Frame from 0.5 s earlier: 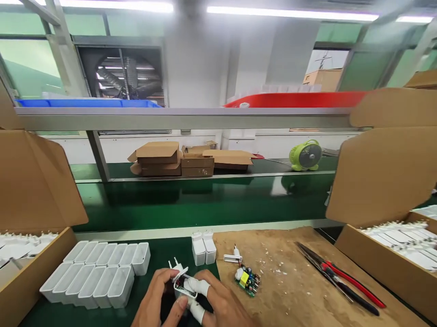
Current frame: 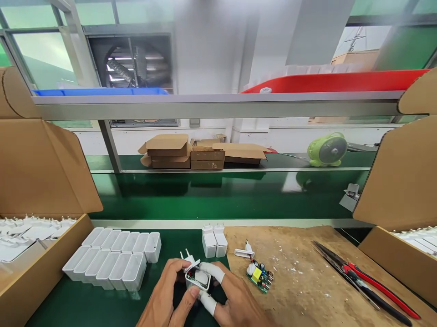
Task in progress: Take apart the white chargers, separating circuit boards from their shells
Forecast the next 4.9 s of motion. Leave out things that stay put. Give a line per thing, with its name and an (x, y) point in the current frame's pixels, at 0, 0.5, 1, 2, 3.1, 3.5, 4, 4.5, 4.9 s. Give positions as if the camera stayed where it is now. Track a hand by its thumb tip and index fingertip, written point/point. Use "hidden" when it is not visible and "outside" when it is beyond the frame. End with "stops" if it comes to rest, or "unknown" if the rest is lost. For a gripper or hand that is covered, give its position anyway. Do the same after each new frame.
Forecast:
white charger with plug cap: (197, 280) (198, 281) (198, 277) (199, 281) (200, 244) stops
white charger shell: (153, 246) (153, 246) (153, 246) (153, 246) (153, 246) (159, 255) (171, 268) (186, 285) (187, 285)
green circuit board with wired plug cap: (259, 275) (259, 275) (259, 275) (259, 275) (259, 275) (259, 275) (261, 282) (252, 294) (244, 292)
left hand: (192, 283)/(192, 267) (200, 306)/(185, 256) (196, 297)/(189, 258) (187, 296)/(202, 274) (187, 244)/(191, 228) (160, 259)/(159, 261) unknown
right hand: (206, 290)/(196, 279) (202, 280)/(197, 268) (204, 274)/(196, 266) (208, 298)/(202, 280) (199, 298)/(195, 280) (200, 303)/(194, 290) (253, 286)/(248, 267) (274, 283)/(263, 255) (252, 317)/(246, 276)

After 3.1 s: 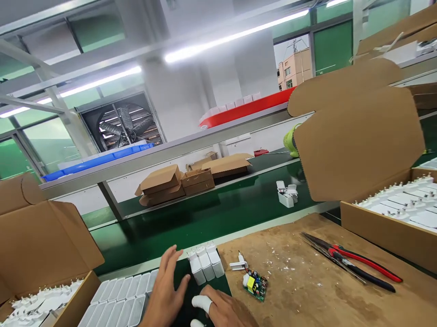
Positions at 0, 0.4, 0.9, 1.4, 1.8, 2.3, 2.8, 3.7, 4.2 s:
white charger shell: (152, 282) (161, 291) (171, 300) (183, 311) (185, 311) (188, 312) (178, 306) (181, 306) (181, 305)
green circuit board with wired plug cap: (255, 284) (255, 284) (252, 287) (245, 301) (238, 302) (218, 291) (208, 286) (186, 300) (187, 299)
left hand: (181, 270)/(183, 253) (162, 294)/(162, 298) unknown
right hand: (200, 323)/(192, 304) outside/(193, 314) (240, 292)/(234, 274) (257, 282)/(248, 259) (245, 324)/(238, 285) (227, 307)/(212, 277) (208, 300)/(206, 273) (206, 313)/(185, 282) (209, 308)/(188, 286)

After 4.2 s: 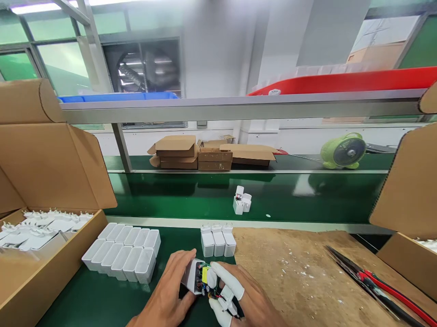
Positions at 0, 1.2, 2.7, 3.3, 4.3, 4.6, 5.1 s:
white charger shell: (193, 276) (193, 278) (205, 289) (206, 289) (201, 284) (204, 273) (202, 274)
green circuit board with wired plug cap: (206, 277) (205, 277) (207, 285) (208, 285) (207, 268) stops
left hand: (188, 282)/(196, 252) (190, 285)/(199, 261) (196, 274)/(197, 254) (195, 272)/(197, 256) (197, 277)/(209, 256) (187, 268)/(195, 247) (185, 270)/(194, 249)
right hand: (228, 293)/(212, 267) (224, 296)/(209, 265) (213, 297)/(202, 279) (211, 298)/(209, 275) (218, 294)/(197, 280) (221, 282)/(205, 270) (217, 285)/(201, 275)

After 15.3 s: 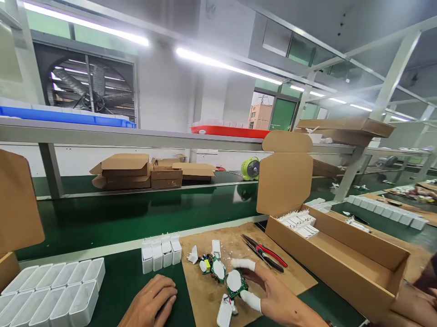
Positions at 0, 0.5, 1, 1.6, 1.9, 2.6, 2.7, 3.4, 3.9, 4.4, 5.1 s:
white charger shell: (83, 303) (83, 303) (102, 292) (120, 281) (148, 284) (141, 282) stops
green circuit board with wired plug cap: (236, 283) (160, 284) (148, 292) (159, 279) (169, 256) (155, 272) (154, 273) (154, 278) (154, 277) stops
right hand: (238, 295)/(226, 265) (163, 304)/(150, 277) (162, 301)/(153, 270) (174, 287)/(160, 268) (183, 269)/(171, 251) (174, 285)/(158, 257) (173, 287)/(157, 256) (174, 295)/(156, 269) (174, 295)/(157, 268) (173, 293)/(157, 266) (173, 288)/(157, 260)

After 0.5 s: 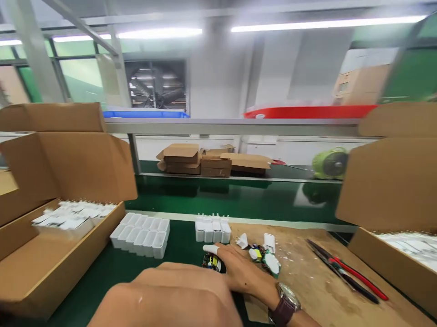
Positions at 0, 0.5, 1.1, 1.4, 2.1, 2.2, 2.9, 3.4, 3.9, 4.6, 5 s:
white charger shell: (159, 244) (170, 245) (181, 246) (203, 256) (197, 252) (197, 252) (197, 254) (198, 254) (198, 253) (198, 253) (201, 257)
green circuit board with wired plug cap: (213, 261) (202, 263) (211, 256) (222, 240) (209, 248) (208, 249) (207, 254) (207, 252) (208, 251) (207, 250) (208, 256)
right hand: (215, 278)/(204, 252) (214, 276)/(206, 248) (225, 269)/(212, 247) (235, 255)/(223, 235) (225, 266)/(213, 237) (225, 268)/(211, 235) (225, 276)/(210, 247) (225, 275)/(211, 246) (225, 273)/(211, 244) (225, 269)/(211, 239) (212, 271)/(208, 244)

